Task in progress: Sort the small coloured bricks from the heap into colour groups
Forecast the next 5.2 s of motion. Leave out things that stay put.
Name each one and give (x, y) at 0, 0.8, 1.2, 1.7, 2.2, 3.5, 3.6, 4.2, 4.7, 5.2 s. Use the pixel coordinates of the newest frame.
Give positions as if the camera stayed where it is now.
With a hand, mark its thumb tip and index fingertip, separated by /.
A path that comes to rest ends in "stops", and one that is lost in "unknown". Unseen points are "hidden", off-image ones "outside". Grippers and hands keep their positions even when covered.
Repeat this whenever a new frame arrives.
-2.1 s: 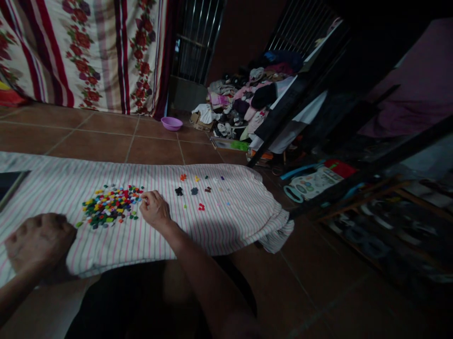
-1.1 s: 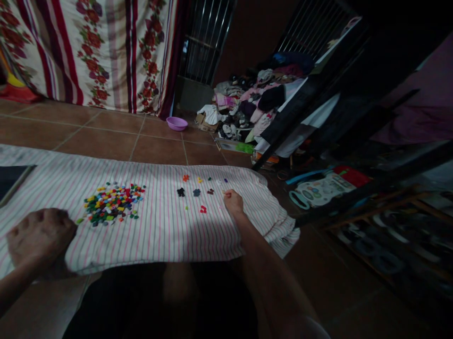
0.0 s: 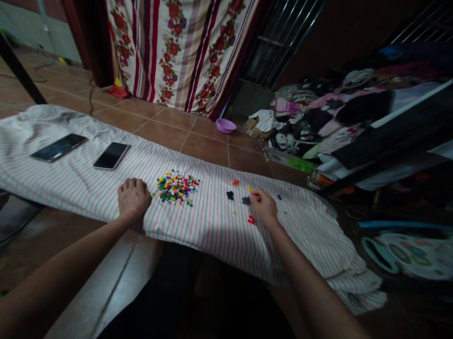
small light grey brick: hidden hidden hidden hidden (175, 192) (287, 219) (288, 218) (286, 214) stops
right hand: (253, 197)/(249, 196) (167, 202)/(166, 201) (167, 201)/(167, 199) (170, 200)/(168, 197) (177, 194)/(173, 192) (289, 222)/(286, 218) (292, 223)/(287, 219) (289, 219)/(285, 217) (289, 219)/(286, 216) (285, 209)/(283, 205)

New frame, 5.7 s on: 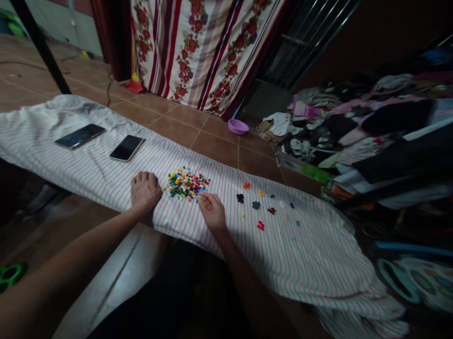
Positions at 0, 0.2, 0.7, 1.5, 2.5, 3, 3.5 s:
small light grey brick: hidden hidden hidden (187, 200) (290, 222) (305, 228) (304, 225)
right hand: (202, 200)/(200, 195) (180, 201)/(180, 196) (181, 200)/(178, 197) (186, 203)/(184, 198) (287, 225)/(285, 221) (306, 232)/(304, 231) (306, 230)/(301, 225)

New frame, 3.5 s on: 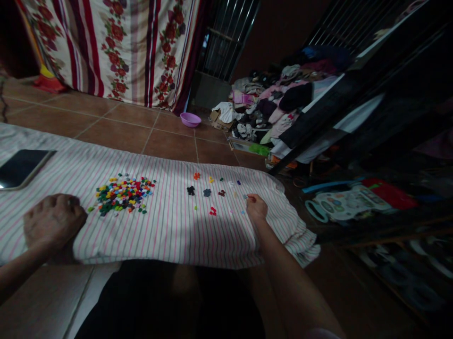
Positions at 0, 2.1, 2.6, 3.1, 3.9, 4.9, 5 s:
small lime green brick: hidden hidden hidden hidden (148, 204) (196, 208) (196, 207)
right hand: (250, 200)/(246, 197) (203, 233)/(202, 225) (203, 234)/(202, 225) unknown

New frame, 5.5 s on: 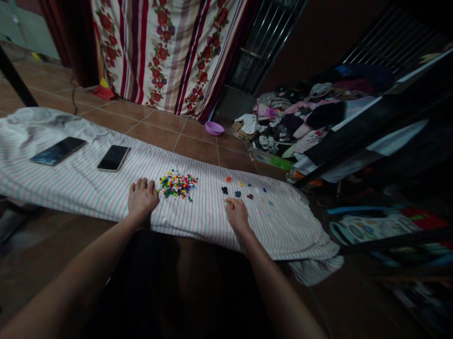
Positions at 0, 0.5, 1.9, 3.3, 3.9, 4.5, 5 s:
small lime green brick: hidden hidden (188, 196) (229, 203) stops
right hand: (229, 206)/(224, 201) (195, 200)/(189, 199) (190, 200)/(186, 197) (232, 206)/(229, 200) (189, 197)/(184, 196) (181, 195)/(176, 195) (188, 195)/(184, 193)

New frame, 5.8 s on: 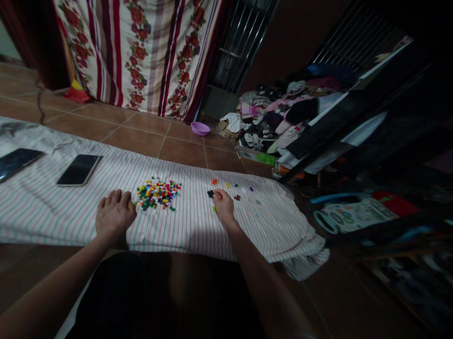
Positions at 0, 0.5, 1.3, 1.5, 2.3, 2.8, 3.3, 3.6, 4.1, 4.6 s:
small dark grey brick: hidden hidden hidden hidden (171, 200) (177, 198) (192, 198) (200, 198) (224, 196) (226, 197)
right hand: (216, 196)/(213, 193) (215, 198)/(212, 195) (212, 197)/(207, 197) (198, 198)/(193, 199) (175, 203)/(170, 202) (180, 202)/(175, 200) (193, 201)/(189, 199) (201, 201)/(198, 199) (226, 200)/(224, 197) (228, 198)/(226, 198)

